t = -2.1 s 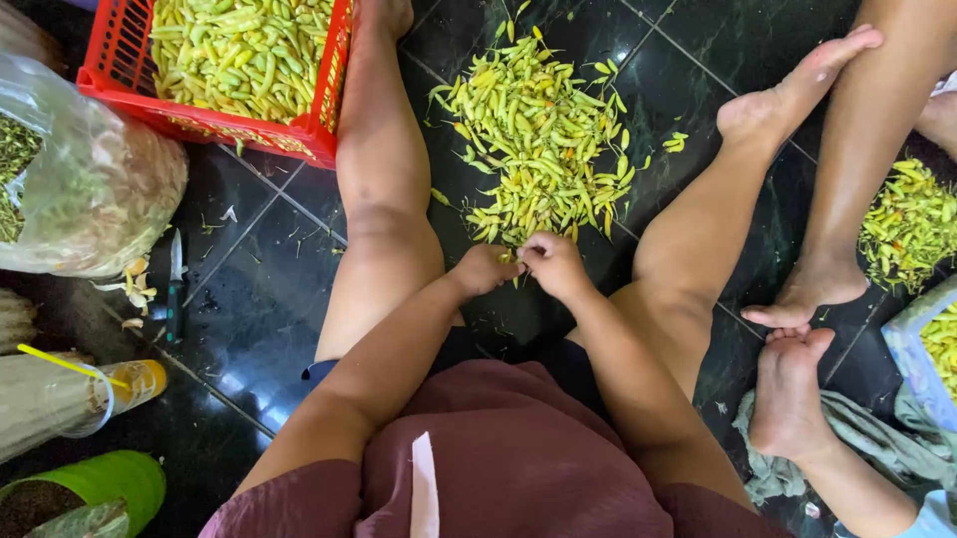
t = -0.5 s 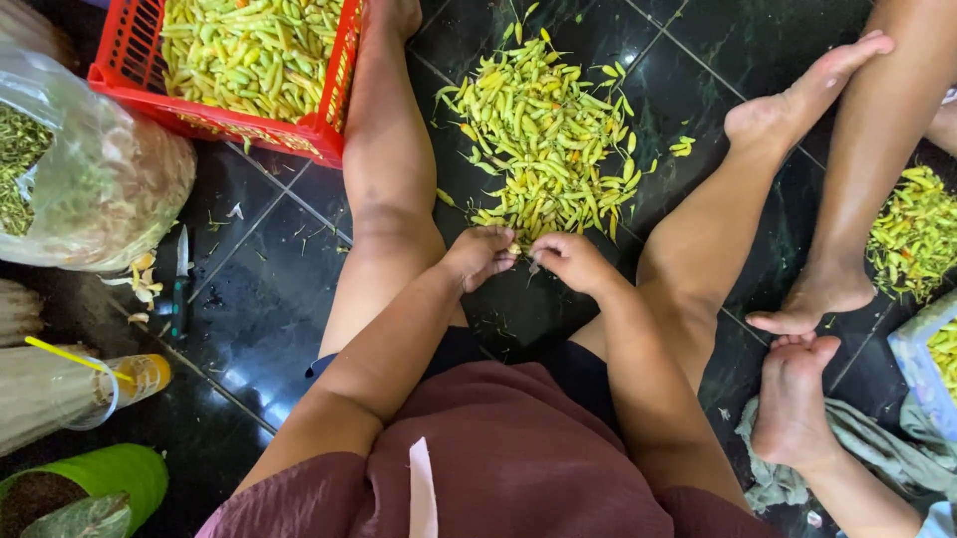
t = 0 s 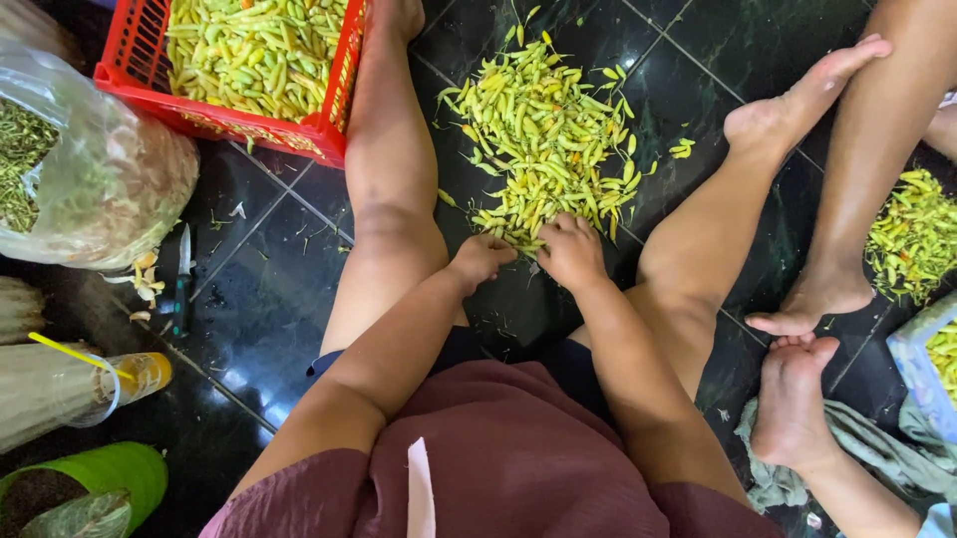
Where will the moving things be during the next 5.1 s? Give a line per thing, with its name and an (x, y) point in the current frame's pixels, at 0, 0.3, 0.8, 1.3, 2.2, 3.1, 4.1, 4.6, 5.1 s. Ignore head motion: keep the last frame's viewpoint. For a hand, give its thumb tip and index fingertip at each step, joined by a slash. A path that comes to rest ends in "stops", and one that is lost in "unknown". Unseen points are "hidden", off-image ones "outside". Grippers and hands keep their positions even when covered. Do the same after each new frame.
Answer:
left hand: (517, 250)/(510, 252) (524, 256)/(512, 256) (522, 246)/(517, 244) (512, 235)/(515, 227) (503, 229)/(509, 224) (511, 234)/(513, 241) (492, 216)/(500, 222) (502, 229)/(498, 244) (511, 239)/(509, 244)
right hand: (539, 251)/(544, 238) (535, 258)/(537, 250) (528, 251)/(522, 249) (531, 255)/(534, 249) (526, 264)/(528, 258) (514, 261)/(515, 255) (528, 232)/(527, 224) (521, 246)/(525, 244) (519, 255)/(517, 261)

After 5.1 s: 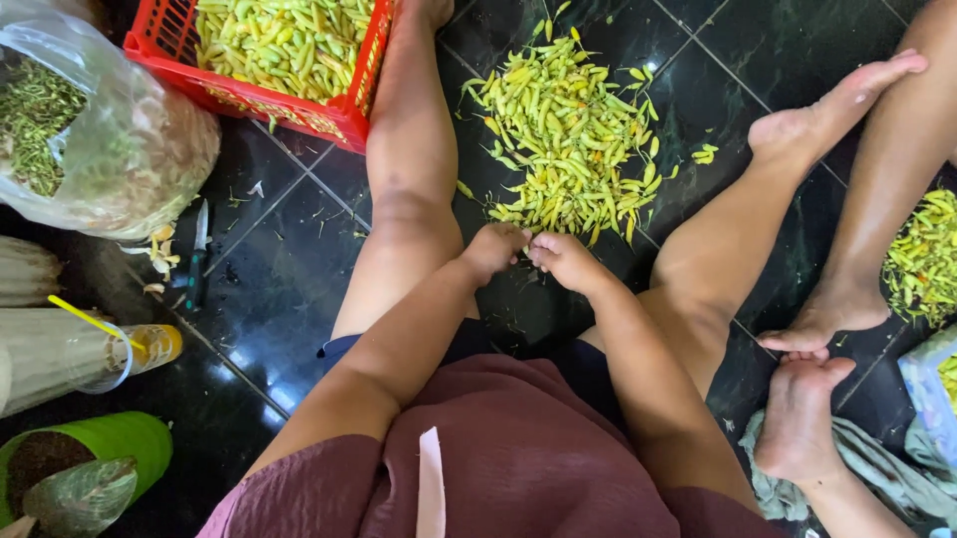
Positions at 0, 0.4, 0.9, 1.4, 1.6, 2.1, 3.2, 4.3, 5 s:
handful of green chilies: (517, 231) (520, 228) (523, 236) (509, 227) hidden hidden (519, 225) (496, 186) (494, 190)
left hand: (528, 234)/(526, 240) (522, 210)/(527, 218) (530, 213)/(534, 221) (507, 206)/(514, 208) (530, 234)/(521, 230) (529, 244)/(522, 256) (527, 230)/(528, 222) (513, 178)/(508, 184) (514, 192)/(507, 191)
right hand: (535, 252)/(532, 258) (534, 228)/(535, 234) (542, 232)/(538, 233) (531, 234)/(538, 231) (541, 225)/(541, 225) (537, 229)/(536, 229) (533, 220)/(537, 226) (510, 199)/(516, 207) (520, 199)/(519, 198)

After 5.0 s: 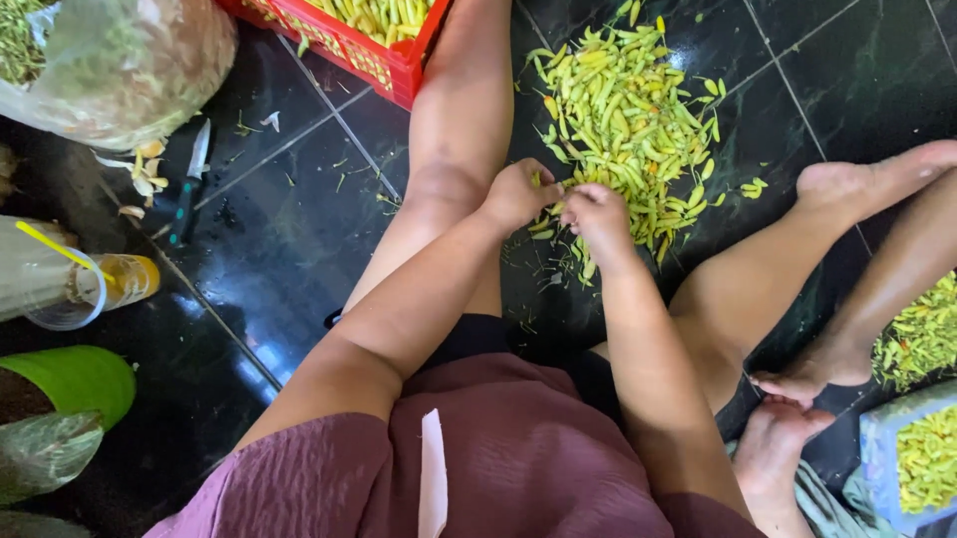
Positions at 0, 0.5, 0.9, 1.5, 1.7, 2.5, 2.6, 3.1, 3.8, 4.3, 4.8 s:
handful of green chilies: (538, 179) (549, 180) (550, 190) (562, 183) (537, 160) (526, 167) (528, 167) (536, 180) hidden hidden hidden
left hand: (561, 187)/(550, 183) (569, 187)/(568, 184) (559, 179)/(562, 172) (571, 189)/(565, 184) (551, 157)/(550, 156) (531, 134)/(538, 143) (533, 134)/(540, 143) (543, 143)/(551, 157) outside (576, 257)/(564, 265) (567, 252)/(571, 257)
right hand: (566, 196)/(564, 194) (566, 199)/(562, 200) (551, 221)/(555, 217) (553, 225)/(544, 235) (538, 242)/(539, 226) (540, 212)/(548, 209) (555, 213)/(562, 219) (576, 185)/(577, 176) (562, 191)/(554, 192) (585, 242)/(585, 240) (588, 261)/(594, 258)

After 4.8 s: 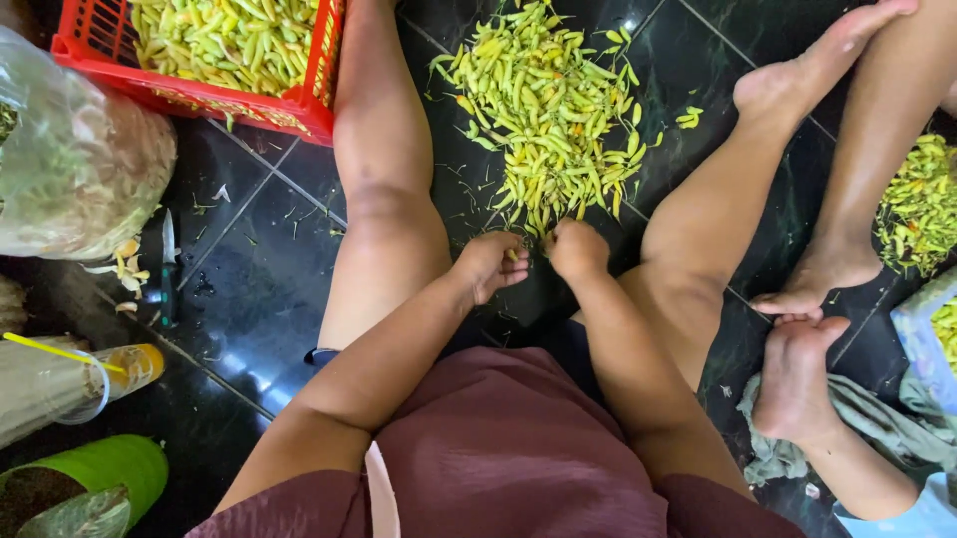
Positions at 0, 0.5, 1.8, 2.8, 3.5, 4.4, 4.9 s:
handful of green chilies: (513, 254) (509, 245) (506, 252) (505, 234) (502, 241) (502, 243) (502, 235)
left hand: (516, 240)/(524, 243) (514, 234)/(512, 236) (511, 240)/(510, 245) (504, 219)/(510, 219) (509, 217)/(513, 230) (509, 232)/(512, 239) (509, 224)/(506, 230)
right hand: (548, 243)/(555, 239) (515, 250)/(518, 239) (518, 256)/(517, 251) (547, 204)/(558, 205) (542, 217)/(549, 212) (527, 234)/(536, 234) (532, 231)/(535, 226)

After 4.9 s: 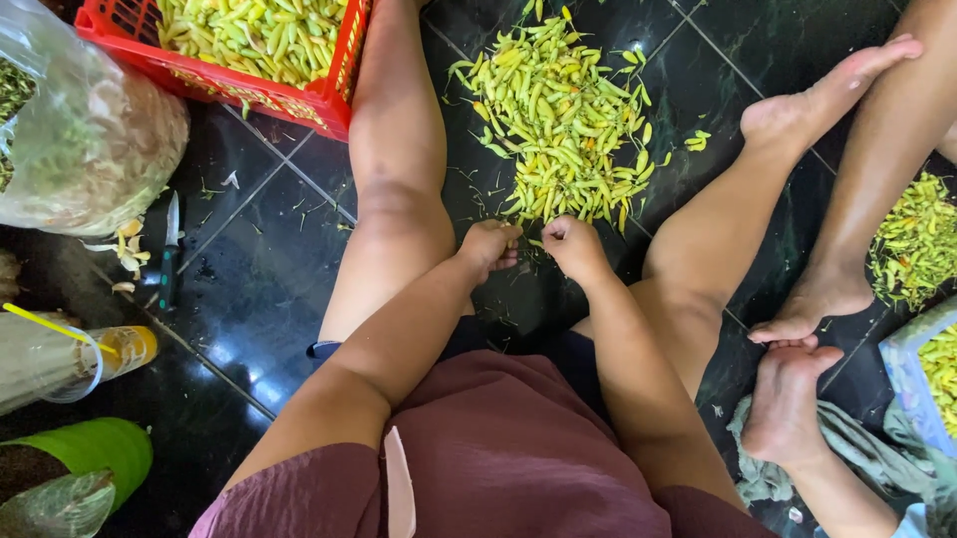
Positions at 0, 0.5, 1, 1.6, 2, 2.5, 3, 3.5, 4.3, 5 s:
handful of green chilies: (510, 239) (499, 236) (504, 220) (506, 226) (499, 229) (501, 235) (489, 214) (489, 214) (357, 25) hidden
left hand: (519, 228)/(514, 235) (511, 229)/(508, 226) (523, 221)/(521, 218) (498, 197)/(505, 215) (502, 210)/(503, 220) (522, 236)/(518, 238) (507, 213)/(510, 211) (490, 198)/(498, 191) outside (541, 232)/(525, 222)
right hand: (541, 237)/(544, 232) (535, 225)/(539, 220) (537, 230)/(538, 224) (522, 222)/(517, 219) (525, 233)/(526, 231) (529, 228)/(531, 226) (539, 212)/(537, 215) (497, 226)/(504, 225) (614, 199)/(612, 199) (568, 230)/(571, 227)

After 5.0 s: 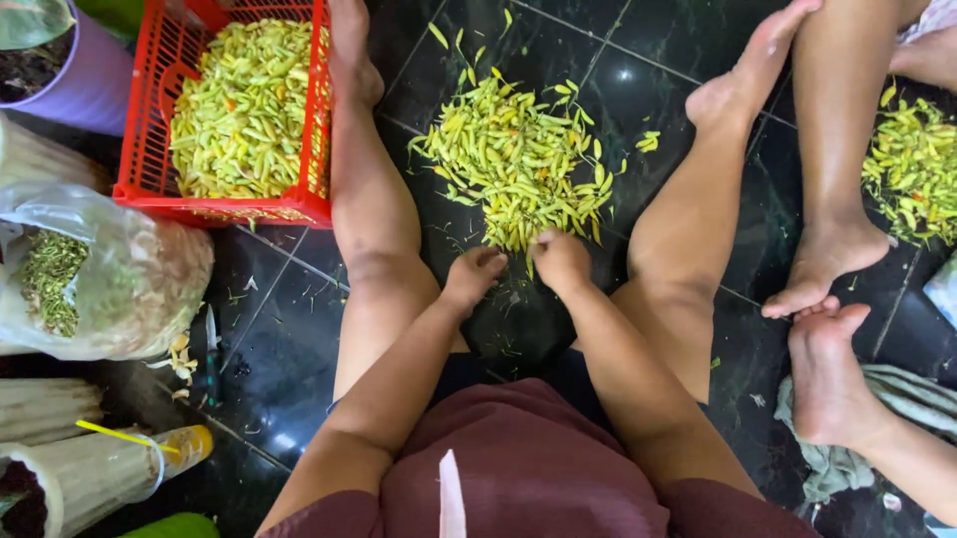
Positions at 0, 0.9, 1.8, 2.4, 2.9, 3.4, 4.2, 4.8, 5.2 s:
handful of green chilies: hidden (491, 256) (492, 258) (481, 285) (485, 280) (490, 276) (488, 280) (484, 262) (478, 269)
left hand: (505, 255)/(494, 250) (487, 251)/(487, 240) (503, 256)/(500, 257) (494, 260)/(495, 258) (500, 273)/(495, 271) (495, 265)/(499, 266) (497, 263)/(495, 278) (499, 264)/(494, 266) (478, 247)/(481, 248)
right hand: (531, 246)/(537, 243) (515, 251)/(518, 246) (501, 266)/(509, 278) (524, 253)/(532, 250) (496, 266)/(498, 263) (557, 258)/(564, 255) (532, 257)/(544, 259) (505, 271)/(510, 256) (526, 248)/(523, 247)

